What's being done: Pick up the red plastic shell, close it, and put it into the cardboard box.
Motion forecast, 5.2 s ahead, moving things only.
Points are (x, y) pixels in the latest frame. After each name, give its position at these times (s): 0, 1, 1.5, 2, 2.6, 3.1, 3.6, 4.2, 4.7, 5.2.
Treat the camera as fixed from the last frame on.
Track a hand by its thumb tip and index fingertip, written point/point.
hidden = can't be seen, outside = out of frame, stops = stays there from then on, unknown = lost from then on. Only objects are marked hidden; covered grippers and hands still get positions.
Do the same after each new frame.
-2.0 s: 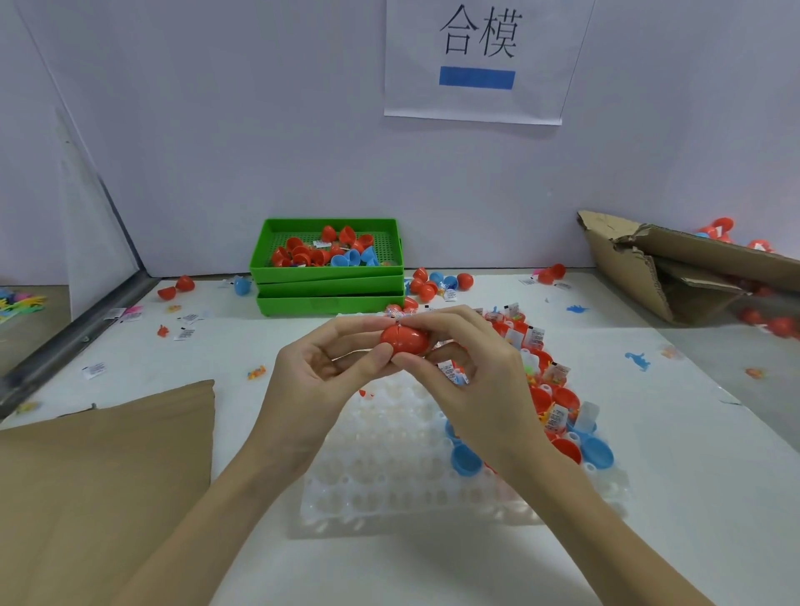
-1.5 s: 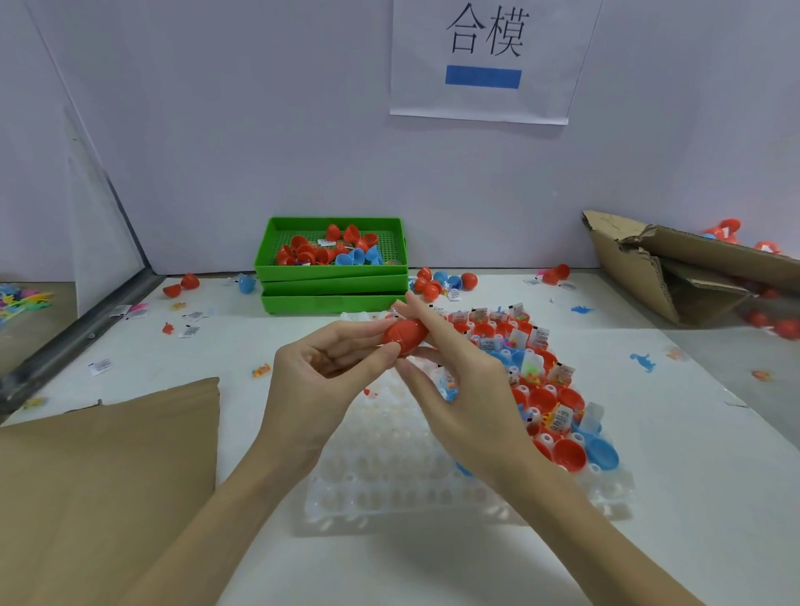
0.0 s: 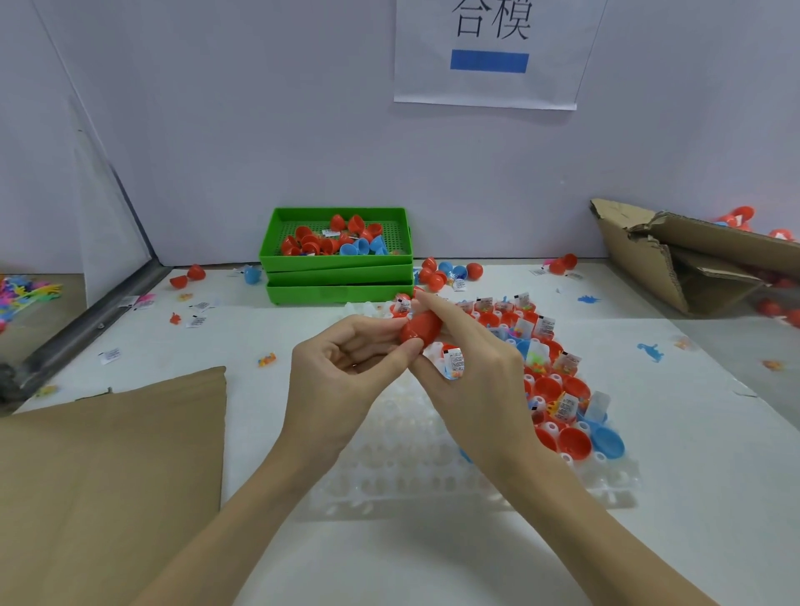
red plastic egg shell: (421, 329) (420, 334) (421, 335) (414, 337) (407, 337) (409, 342) (406, 336) (636, 165) (719, 213) (719, 213)
left hand: (415, 347)/(406, 320) (418, 353)/(410, 325) (418, 352)/(407, 326) (403, 331)/(415, 335) (384, 318)/(422, 334) (390, 322)/(426, 344) (400, 331)/(418, 344) (361, 317)/(383, 335) (375, 347)/(385, 346) (405, 326)/(405, 315)
right hand: (408, 349)/(426, 295) (407, 359)/(420, 297) (408, 353)/(407, 314) (399, 357)/(403, 324) (392, 357)/(403, 300) (386, 359)/(400, 321) (393, 359)/(405, 310) (608, 149)/(574, 173) (497, 280)/(479, 281) (490, 294)/(470, 301)

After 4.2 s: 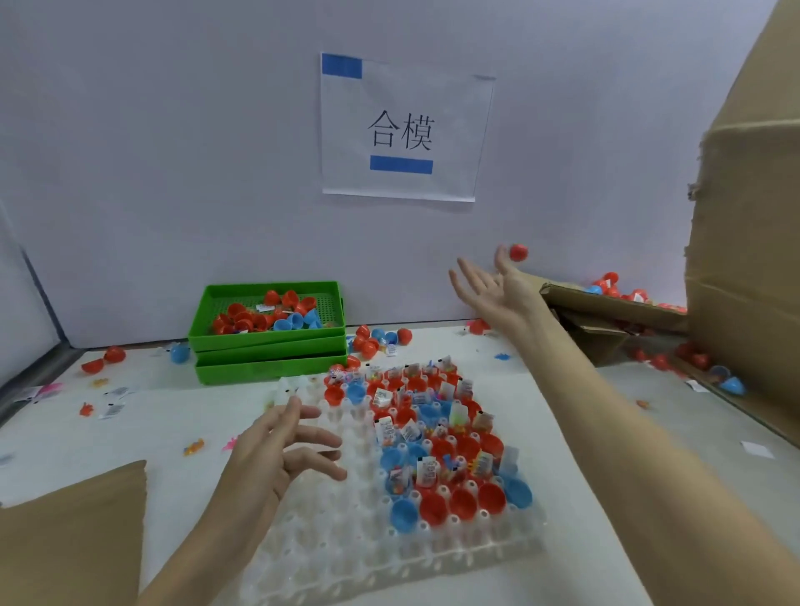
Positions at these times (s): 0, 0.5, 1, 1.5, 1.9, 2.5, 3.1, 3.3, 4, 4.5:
red plastic egg shell: (518, 252) (580, 289) stops
red plastic egg shell: (334, 390) (334, 390) (336, 391) (344, 387) (351, 400) (339, 405) stops
left hand: (292, 399)/(315, 412) (308, 425)/(316, 423) (338, 399)/(338, 387) (340, 399)/(333, 400) (342, 416)/(341, 406) (336, 420)/(331, 381) (335, 411)/(336, 386) (328, 412)/(333, 400) (327, 411)/(322, 398) (329, 412)/(328, 392)
right hand: (493, 244)/(474, 258) (415, 353)/(401, 355) (411, 366)/(394, 373) (404, 370)/(395, 369) (373, 396)/(365, 372) (358, 419)/(349, 398) (345, 414)/(341, 384) (343, 414)/(343, 387) (342, 413)/(339, 392) (347, 408)/(340, 392)

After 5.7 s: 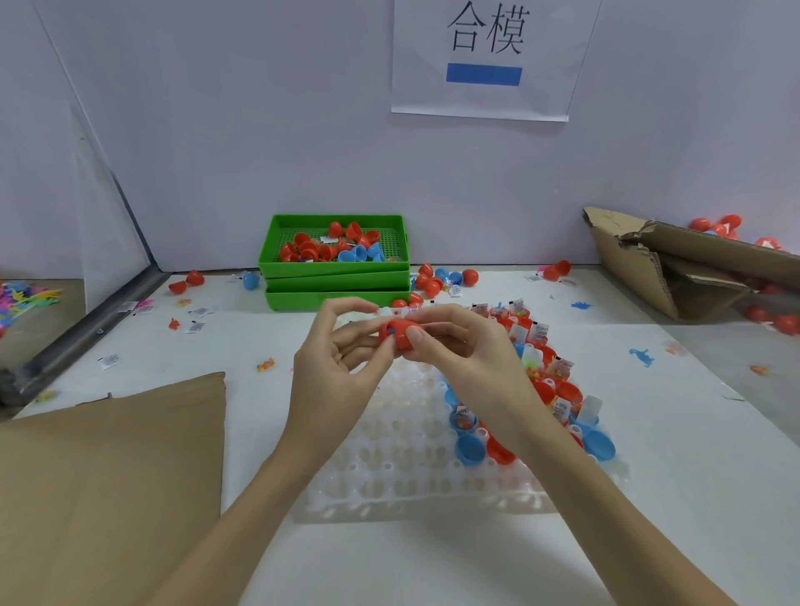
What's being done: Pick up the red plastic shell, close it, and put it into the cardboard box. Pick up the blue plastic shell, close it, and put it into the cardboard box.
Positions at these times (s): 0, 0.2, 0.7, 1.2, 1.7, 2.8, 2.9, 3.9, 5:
red plastic egg shell: (400, 335) (405, 335) (399, 332) (408, 335) (401, 328) (551, 186) (634, 152) hidden hidden
blue plastic egg shell: (456, 385) (456, 385) (456, 385) (456, 385) (456, 385) (456, 385) (456, 385) (451, 383) (407, 330)
left hand: (391, 339)/(383, 313) (398, 343)/(401, 317) (403, 352)/(395, 313) (408, 352)/(401, 318) (407, 342)/(403, 304) (372, 321)/(393, 320) (372, 331)/(392, 337) (439, 393)/(448, 391) (395, 337)/(387, 320)
right hand: (409, 332)/(408, 318) (413, 330)/(410, 319) (389, 347)/(392, 319) (397, 340)/(396, 324) (408, 333)/(382, 314) (551, 188)/(527, 185) (583, 160)/(550, 172) (484, 295)/(509, 339) (447, 310)/(444, 301)

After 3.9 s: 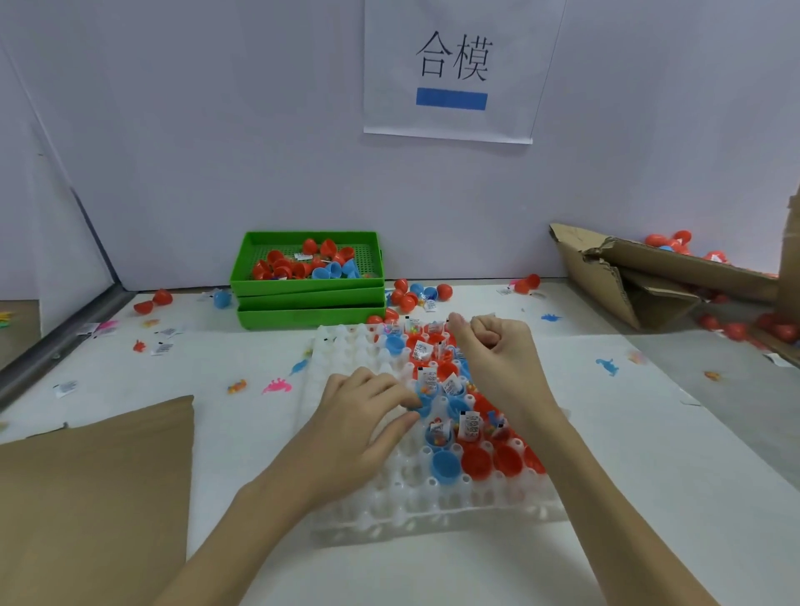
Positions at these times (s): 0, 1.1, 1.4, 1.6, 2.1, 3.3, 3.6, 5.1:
blue plastic egg shell: (425, 400) (379, 349) (378, 353) (380, 352) (380, 359) (375, 366) (365, 367) (387, 360)
left hand: (414, 410)/(422, 408) (367, 356)/(360, 339) (372, 363)/(358, 335) (380, 366)/(372, 328) (379, 364)/(379, 341) (354, 352)/(371, 343) (363, 360)/(359, 345) (378, 380)/(379, 335)
right hand: (455, 311)/(480, 354) (419, 328)/(417, 318) (399, 353)/(390, 343) (395, 359)/(389, 344) (391, 364)/(383, 345) (378, 369)/(374, 350) (374, 369)/(371, 349) (378, 360)/(373, 364)

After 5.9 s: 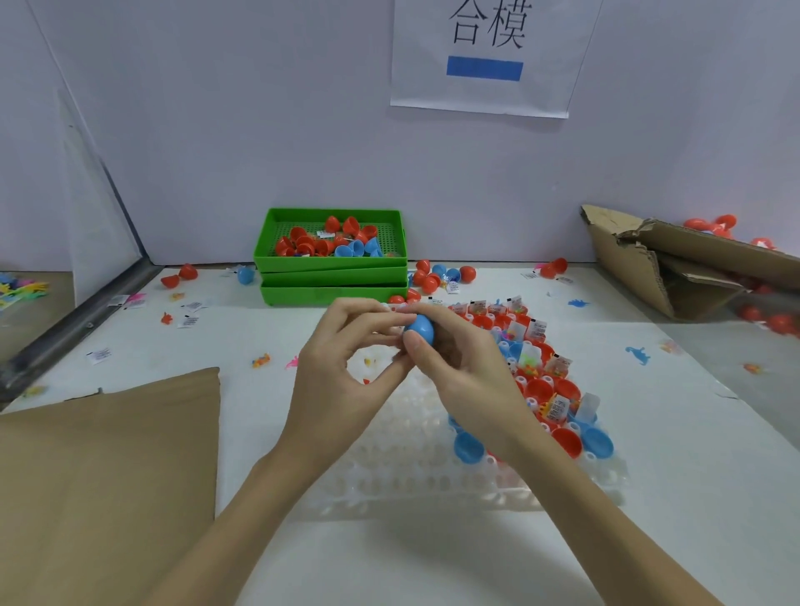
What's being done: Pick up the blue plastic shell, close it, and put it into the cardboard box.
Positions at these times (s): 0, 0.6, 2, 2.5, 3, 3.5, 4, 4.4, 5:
blue plastic egg shell: (419, 331) (400, 337) (426, 319) (706, 222) stops
blue plastic egg shell: (466, 440) (466, 440) (466, 440) (466, 440) (466, 440) (475, 432) (445, 366) (428, 338) (409, 324)
left hand: (413, 353)/(407, 314) (413, 351)/(408, 312) (371, 326)/(388, 334) (365, 322)/(387, 349) (461, 425)/(472, 411) (469, 450)/(471, 448) (434, 375)/(444, 379) (417, 351)/(420, 352) (397, 337)/(397, 302)
right hand: (408, 335)/(397, 317) (407, 325)/(372, 323) (411, 330)/(410, 301) (535, 225)/(515, 228) (489, 297)/(474, 295) (474, 306)/(460, 304) (463, 319)/(446, 319) (430, 321)/(418, 315) (414, 341)/(417, 312)

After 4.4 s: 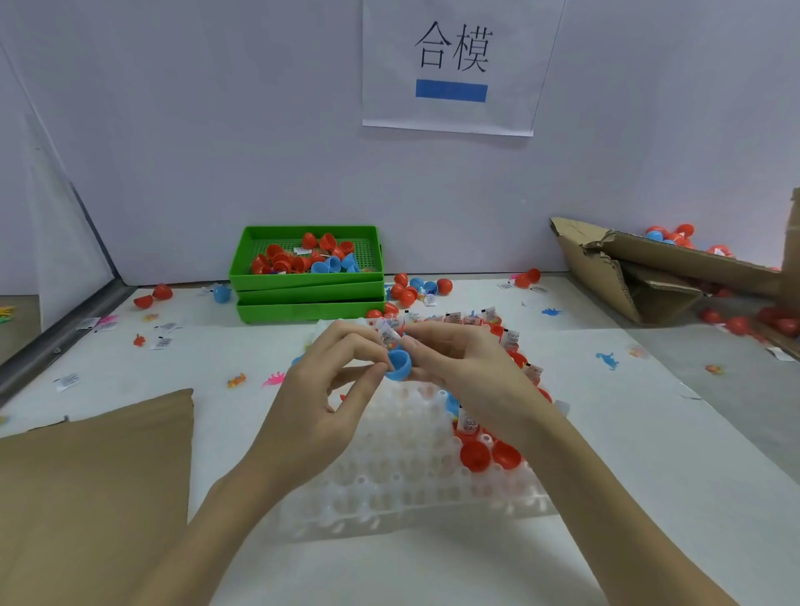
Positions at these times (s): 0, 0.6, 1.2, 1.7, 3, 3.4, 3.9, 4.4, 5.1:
blue plastic egg shell: (395, 354) (378, 341) (369, 347) (376, 343) (366, 342) (388, 357) (372, 350) (370, 352) (388, 354)
left hand: (388, 366)/(391, 367) (369, 353)/(367, 319) (360, 347)/(359, 329) (368, 355)/(369, 322) (365, 361)/(359, 321) (378, 379)/(374, 341) (375, 371)/(367, 332) (380, 366)/(384, 330) (359, 340)/(385, 331)
right hand: (401, 336)/(389, 330) (386, 356)/(388, 327) (375, 360)/(374, 325) (378, 354)/(381, 326) (384, 347)/(374, 322) (368, 361)/(378, 357) (367, 364)/(362, 337) (377, 342)/(341, 349) (357, 366)/(379, 331)

